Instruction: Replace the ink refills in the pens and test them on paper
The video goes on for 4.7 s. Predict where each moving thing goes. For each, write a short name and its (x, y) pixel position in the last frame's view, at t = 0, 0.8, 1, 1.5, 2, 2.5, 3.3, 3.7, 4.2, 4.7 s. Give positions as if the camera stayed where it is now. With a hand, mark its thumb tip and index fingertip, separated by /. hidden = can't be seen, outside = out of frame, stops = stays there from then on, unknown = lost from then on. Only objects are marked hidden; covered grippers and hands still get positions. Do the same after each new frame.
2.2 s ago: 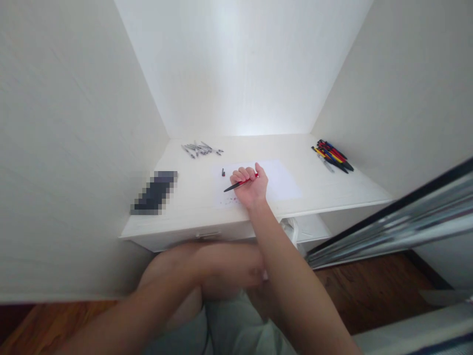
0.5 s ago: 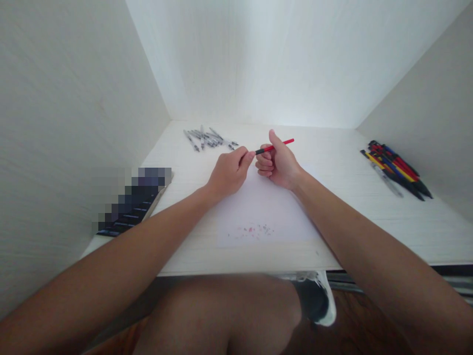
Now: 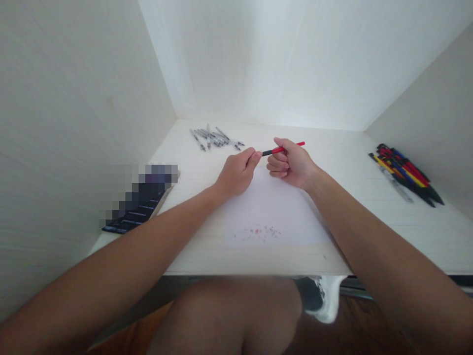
black pen grip section: (264, 154) (264, 152) (265, 153) (265, 154) (263, 153) (262, 154) (260, 155) (260, 156) (255, 160) (255, 160)
left hand: (260, 152)/(249, 167) (258, 142)/(251, 170) (264, 149)/(256, 170) (262, 143)/(256, 175) (267, 155)/(255, 167) (264, 147)/(259, 169) (262, 147)/(257, 163) (264, 150)/(256, 163) (267, 160)/(261, 159) (266, 155)/(261, 162)
right hand: (272, 138)/(291, 155) (273, 136)/(293, 155) (273, 138)/(292, 156) (272, 138)/(293, 157) (272, 140)/(293, 157) (269, 140)/(291, 157) (268, 141)/(288, 157) (267, 142)/(288, 156) (265, 146)/(280, 159) (264, 146)/(278, 161)

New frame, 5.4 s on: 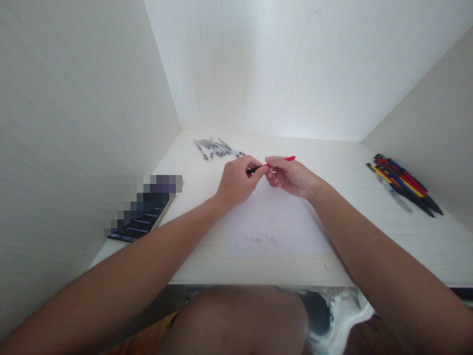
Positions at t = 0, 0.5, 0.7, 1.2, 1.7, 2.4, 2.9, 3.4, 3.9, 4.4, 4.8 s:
red pen barrel: (281, 162) (280, 161) (281, 160) (280, 157) (289, 152) (273, 170) (274, 165) (291, 155) (281, 173) (272, 188) (272, 188)
black pen grip section: (255, 170) (252, 169) (252, 170) (250, 169) (243, 169) (242, 168) (243, 169) (243, 168) (242, 166) (253, 175) (253, 171)
thin ink refill: hidden hidden hidden (260, 165) (252, 164) (251, 163) (251, 164) (252, 164) (253, 159) (263, 165) (270, 159)
left hand: (266, 168)/(262, 172) (262, 163)/(260, 173) (262, 165)/(263, 171) (255, 168)/(259, 168) (247, 166)/(249, 170) (245, 165)/(247, 170) (246, 165)/(248, 171) (246, 166)/(248, 171) (250, 161)/(251, 165) (269, 167)/(265, 175) (260, 161)/(265, 173)
right hand: (263, 160)/(273, 169) (264, 161)/(271, 166) (265, 161)/(267, 165) (263, 156)/(266, 161) (276, 149)/(279, 152) (258, 174)/(262, 183) (269, 150)/(262, 174) (279, 142)/(277, 162) (274, 179)/(284, 181) (266, 165)/(262, 167) (274, 145)/(279, 156)

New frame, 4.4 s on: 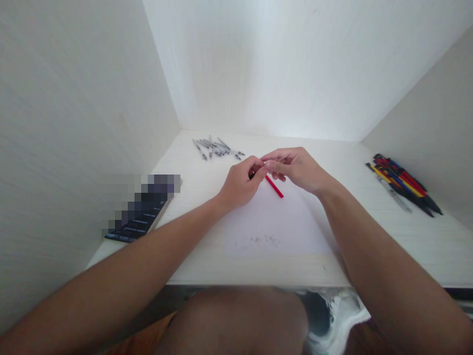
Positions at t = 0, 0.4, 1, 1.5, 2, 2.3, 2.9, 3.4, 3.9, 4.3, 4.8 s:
black pen grip section: (252, 175) (252, 171) (250, 172) (248, 170) (241, 166) (242, 167) (243, 167) (244, 166) (244, 166) (239, 161) (234, 155)
thin ink refill: (262, 165) (269, 158) (271, 158) (277, 154) (283, 150) (269, 213) (267, 226) (267, 225) (266, 227) (274, 224) (306, 157)
left hand: (267, 167)/(264, 175) (259, 161)/(264, 173) (261, 169)/(259, 175) (261, 165)/(259, 174) (249, 159)/(249, 175) (250, 159)/(249, 176) (252, 160)/(250, 177) (251, 160)/(249, 177) (251, 160)/(250, 177) (247, 159)/(249, 176) (237, 157)/(241, 157)
right hand: (265, 164)/(261, 166) (273, 145)/(278, 156) (276, 140)/(279, 153) (265, 159)/(267, 164) (265, 158)/(270, 166) (252, 226)/(253, 232) (253, 234)/(256, 242) (255, 233)/(257, 242) (255, 232)/(257, 242) (258, 230)/(260, 240) (288, 154)/(289, 169)

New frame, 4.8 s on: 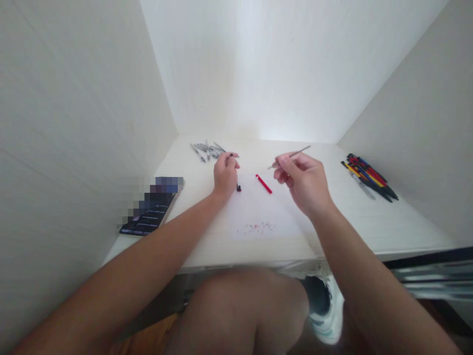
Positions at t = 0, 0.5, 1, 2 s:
black pen grip section: (231, 157) (235, 158) (245, 162) (247, 166)
thin ink refill: (290, 156) (276, 144) (270, 149) (265, 150)
left hand: (233, 158)/(237, 158) (238, 152)/(236, 152) (247, 157)/(246, 157) (251, 167)/(252, 162)
right hand: (277, 154)/(278, 166) (266, 143)/(271, 148) (265, 146)/(269, 151) (260, 150)/(263, 152)

